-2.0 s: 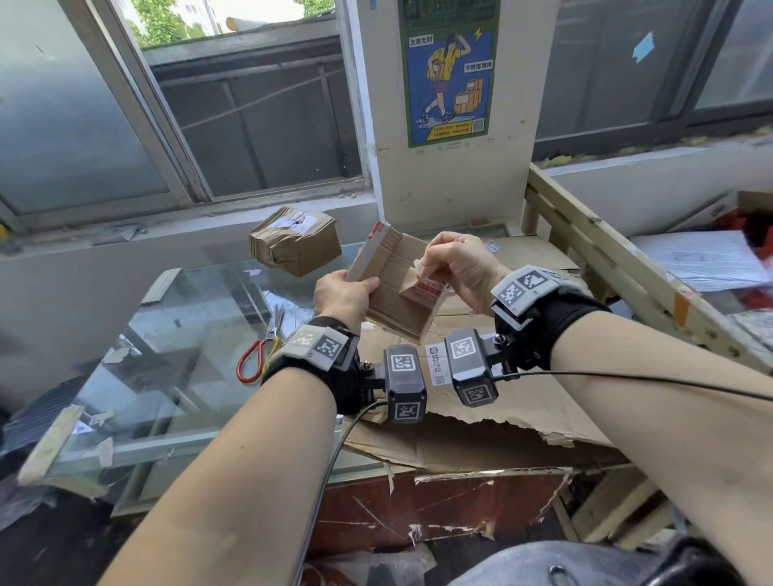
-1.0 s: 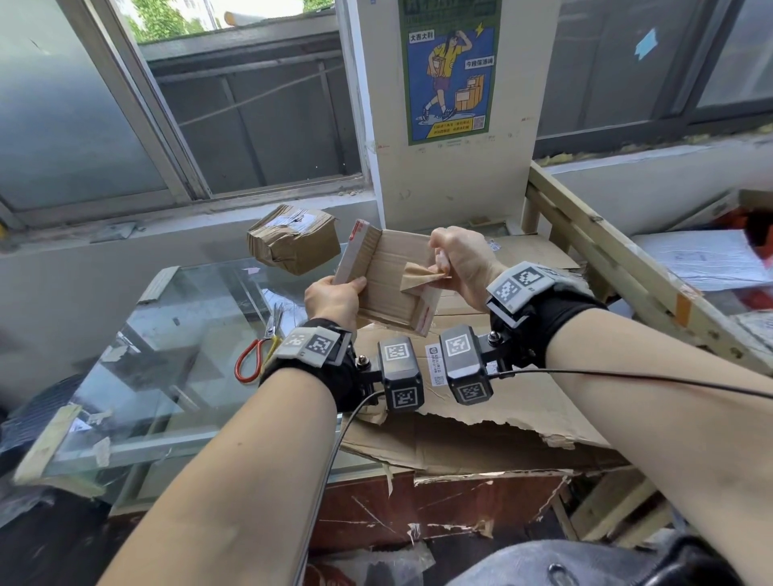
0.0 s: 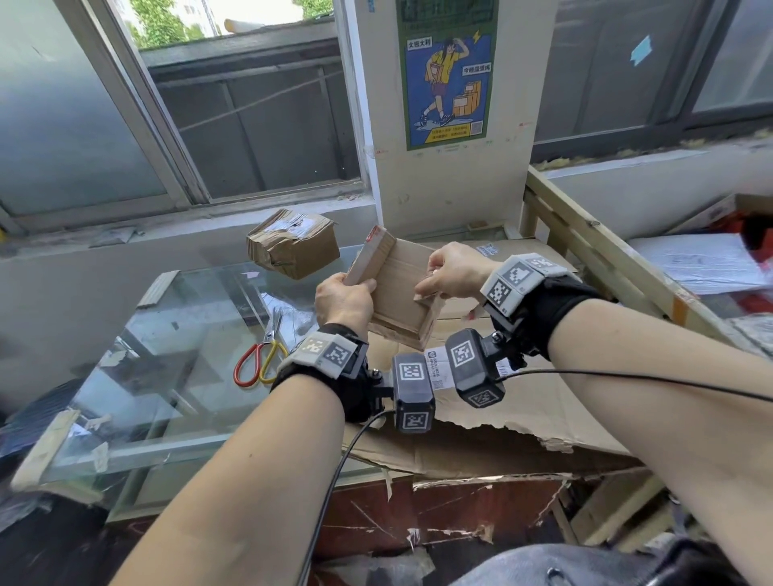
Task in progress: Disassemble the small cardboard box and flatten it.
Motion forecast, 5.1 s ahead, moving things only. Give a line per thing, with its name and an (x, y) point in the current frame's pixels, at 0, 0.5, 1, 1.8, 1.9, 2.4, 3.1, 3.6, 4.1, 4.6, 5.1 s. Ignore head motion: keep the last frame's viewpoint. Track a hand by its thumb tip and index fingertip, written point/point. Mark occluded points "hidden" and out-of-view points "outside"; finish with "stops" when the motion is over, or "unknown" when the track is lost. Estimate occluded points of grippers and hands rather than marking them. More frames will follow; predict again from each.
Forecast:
small cardboard box with shipping label: (397, 285) (392, 280) (391, 275) (385, 272) (388, 271) (400, 284) (393, 284) (413, 305) (417, 302) (419, 288) (414, 295)
strip of red-printed packing tape: (425, 296) (427, 288) (428, 282) (424, 272) (427, 269) (429, 293) (418, 290) (448, 279) (452, 285) (444, 276) (441, 277)
left hand: (374, 276)/(367, 281) (363, 276)/(355, 276) (365, 278)/(353, 279) (370, 296)/(367, 305) (373, 298)/(372, 305) (411, 247)/(370, 252) (380, 258)/(367, 268) (416, 310)/(404, 245) (407, 324)/(399, 256) (398, 303)/(397, 239) (391, 307)/(404, 245)
right hand: (415, 296)/(430, 288) (417, 287)/(427, 278) (415, 274)/(440, 266) (426, 270)/(447, 256) (430, 268)/(450, 255) (419, 284)/(440, 273) (424, 272)/(444, 259) (453, 267)/(432, 241) (419, 255)/(421, 242) (424, 262)/(432, 249) (436, 263)/(453, 261)

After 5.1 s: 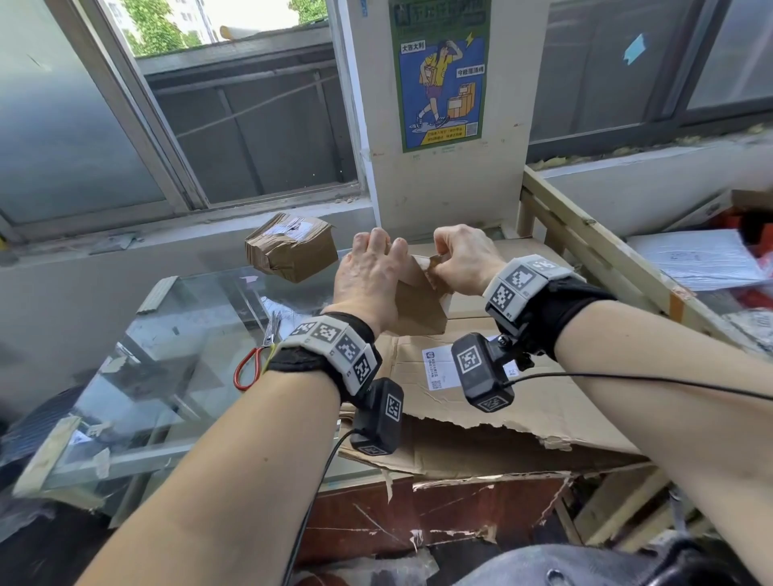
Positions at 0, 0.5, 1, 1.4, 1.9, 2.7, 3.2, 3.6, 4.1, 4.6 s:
small cardboard box with shipping label: (411, 296) (412, 297) (407, 290) (409, 283) (415, 282) (422, 262) (416, 242) (407, 244) stops
strip of red-printed packing tape: (437, 278) (444, 283) (445, 281) (447, 278) (456, 275) hidden hidden (432, 285) (433, 293) (439, 288)
left hand: (388, 309)/(400, 247) (393, 311)/(406, 256) (385, 307)/(396, 251) (390, 303)/(400, 244) (392, 298)/(410, 244) (408, 321)/(385, 228) (410, 261)/(387, 239) (396, 268)/(379, 240) (402, 280)/(369, 240) (395, 260)/(359, 252)
right hand: (432, 265)/(448, 262) (439, 281)/(449, 265) (414, 266)/(434, 267) (421, 257)/(441, 256) (441, 259)/(447, 245) (420, 249)/(435, 259) (415, 260)/(433, 269) (416, 265)/(432, 253) (406, 265)/(423, 266) (419, 257)/(433, 265)

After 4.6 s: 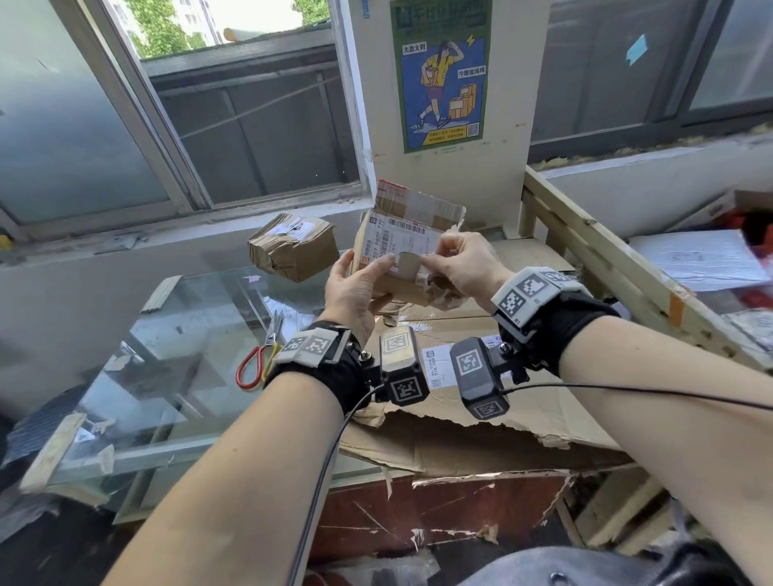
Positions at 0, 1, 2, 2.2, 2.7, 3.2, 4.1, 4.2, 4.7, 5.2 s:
small cardboard box with shipping label: (406, 245) (387, 243) (371, 244) (372, 241) (369, 237) (358, 218) (339, 246) (332, 249) (303, 253) (323, 250)
strip of red-printed packing tape: (438, 288) (432, 272) (436, 268) (436, 267) (435, 272) (416, 276) (422, 266) (420, 265) (390, 248) (392, 272)
left hand: (395, 259)/(360, 252) (387, 249)/(350, 259) (378, 250)/(370, 279) (373, 241)/(356, 269) (373, 249)/(336, 256) (392, 231)/(381, 246) (370, 235)/(378, 267) (364, 237)/(371, 269) (345, 235)/(361, 265) (367, 238)/(380, 263)
right hand: (418, 256)/(432, 265) (425, 249)/(442, 259) (444, 251)/(456, 232) (440, 246)/(421, 230) (431, 210)/(437, 253) (407, 250)/(413, 257) (440, 236)/(467, 221) (459, 243)/(474, 233) (453, 263)/(478, 269) (382, 276)/(399, 256)

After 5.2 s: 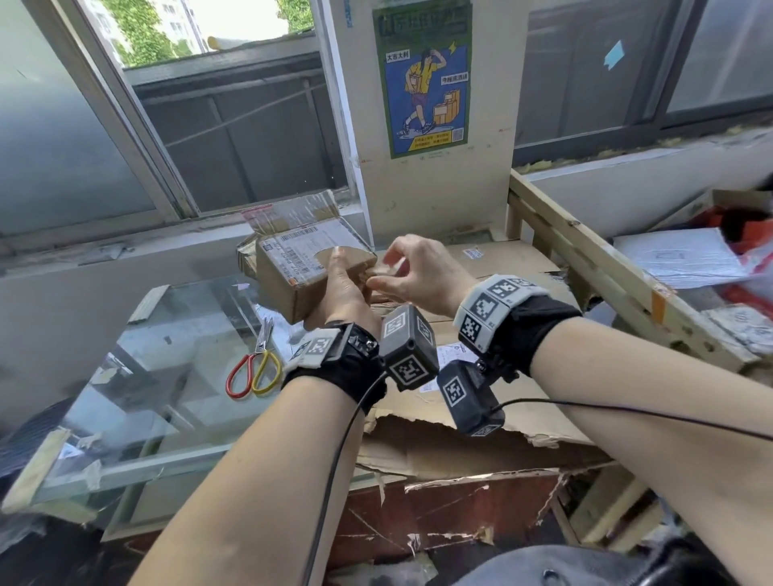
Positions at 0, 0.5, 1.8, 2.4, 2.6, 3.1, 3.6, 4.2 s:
small cardboard box with shipping label: (309, 257) (340, 250) (352, 257) (339, 258) (332, 263) (384, 255) (388, 255) (420, 263)
strip of red-printed packing tape: (379, 278) (402, 277) (432, 310) (424, 298) (414, 326) (418, 333) (425, 330) (430, 354)
left hand: (353, 245)/(367, 269) (371, 230)/(385, 266) (326, 257)/(382, 276) (332, 252)/(360, 279) (338, 256)/(357, 285) (379, 227)/(373, 263) (394, 255)/(365, 256) (409, 277)/(416, 267)
right hand: (369, 282)/(385, 262) (395, 263)/(412, 257) (406, 278)/(423, 276) (413, 264)/(422, 243) (429, 257)/(438, 245) (392, 306)/(403, 231) (417, 279)/(420, 219) (426, 274)/(452, 248)

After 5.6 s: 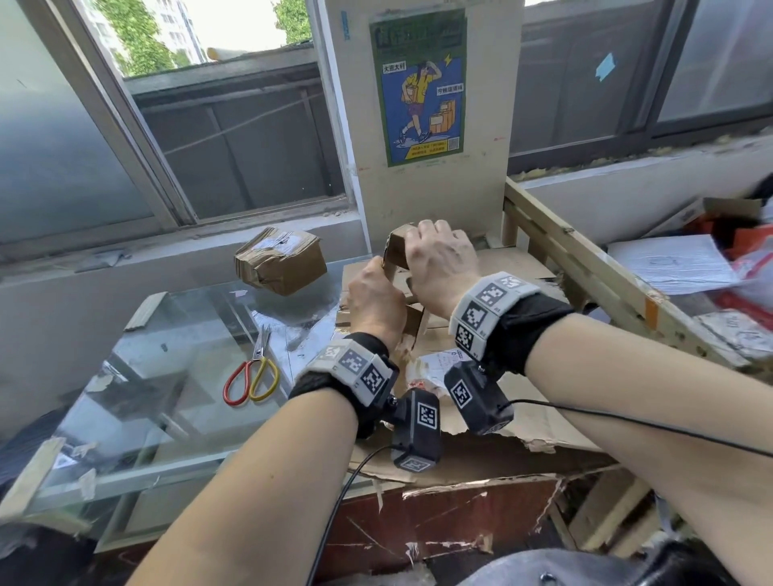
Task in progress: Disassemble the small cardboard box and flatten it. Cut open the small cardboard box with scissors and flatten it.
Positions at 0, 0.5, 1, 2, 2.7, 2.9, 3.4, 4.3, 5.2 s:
small cardboard box with shipping label: (408, 280) (412, 283) (400, 278) (415, 277) (409, 278) (421, 246) (451, 249) (443, 352) (456, 320)
left hand: (380, 277)/(392, 274) (388, 263)/(396, 259) (387, 280)/(375, 308) (408, 334)/(434, 313) (383, 301)/(380, 281) (389, 267)/(365, 276) (424, 268)/(442, 284) (433, 366)/(436, 352) (331, 285)/(341, 289)
right hand: (417, 258)/(412, 234) (431, 261)/(434, 238) (418, 233)/(422, 245) (411, 234)/(415, 261) (446, 279)/(466, 285) (470, 263)/(470, 258) (487, 269)/(490, 270) (471, 371)/(450, 321) (379, 287)/(380, 272)

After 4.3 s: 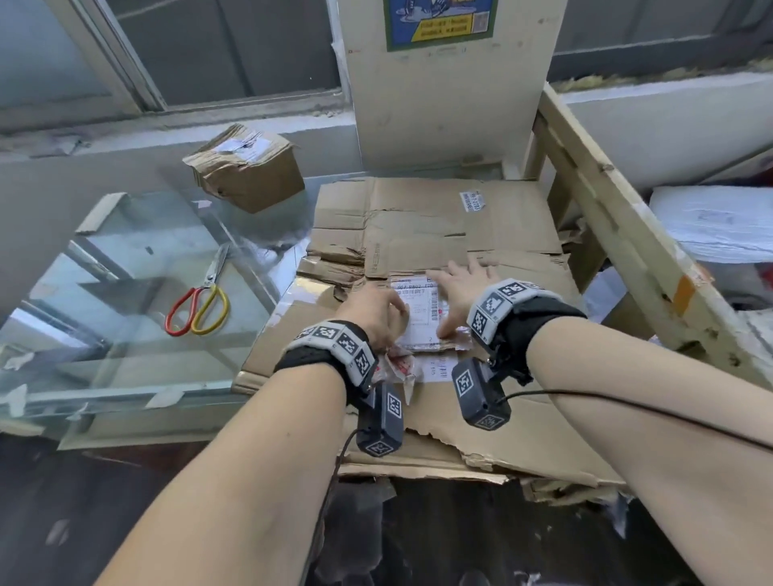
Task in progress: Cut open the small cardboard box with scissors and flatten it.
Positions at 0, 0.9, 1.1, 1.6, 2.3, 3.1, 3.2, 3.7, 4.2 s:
small cardboard box with shipping label: (413, 309) (435, 273) (435, 273) (435, 273) (435, 273) (435, 273) (435, 273) (435, 273) hidden
crumpled torn cardboard box: (246, 168) (246, 168) (246, 168) (243, 163) (231, 176) (258, 174) (280, 167) (310, 204) (305, 201)
left hand: (395, 325)/(404, 308) (283, 213)/(298, 218) (222, 195)/(236, 193) (194, 193)/(192, 188) (219, 195)/(180, 201) (232, 169)/(138, 175) (263, 178)/(178, 127) (299, 156)/(291, 169) (294, 159)/(298, 157)
right hand: (441, 336)/(430, 272) (338, 223)/(346, 202) (265, 196)/(290, 172) (235, 193)/(214, 161) (245, 165)/(233, 140) (277, 104)/(235, 59) (289, 92)/(243, 44) (272, 113)/(299, 81) (294, 155)/(309, 159)

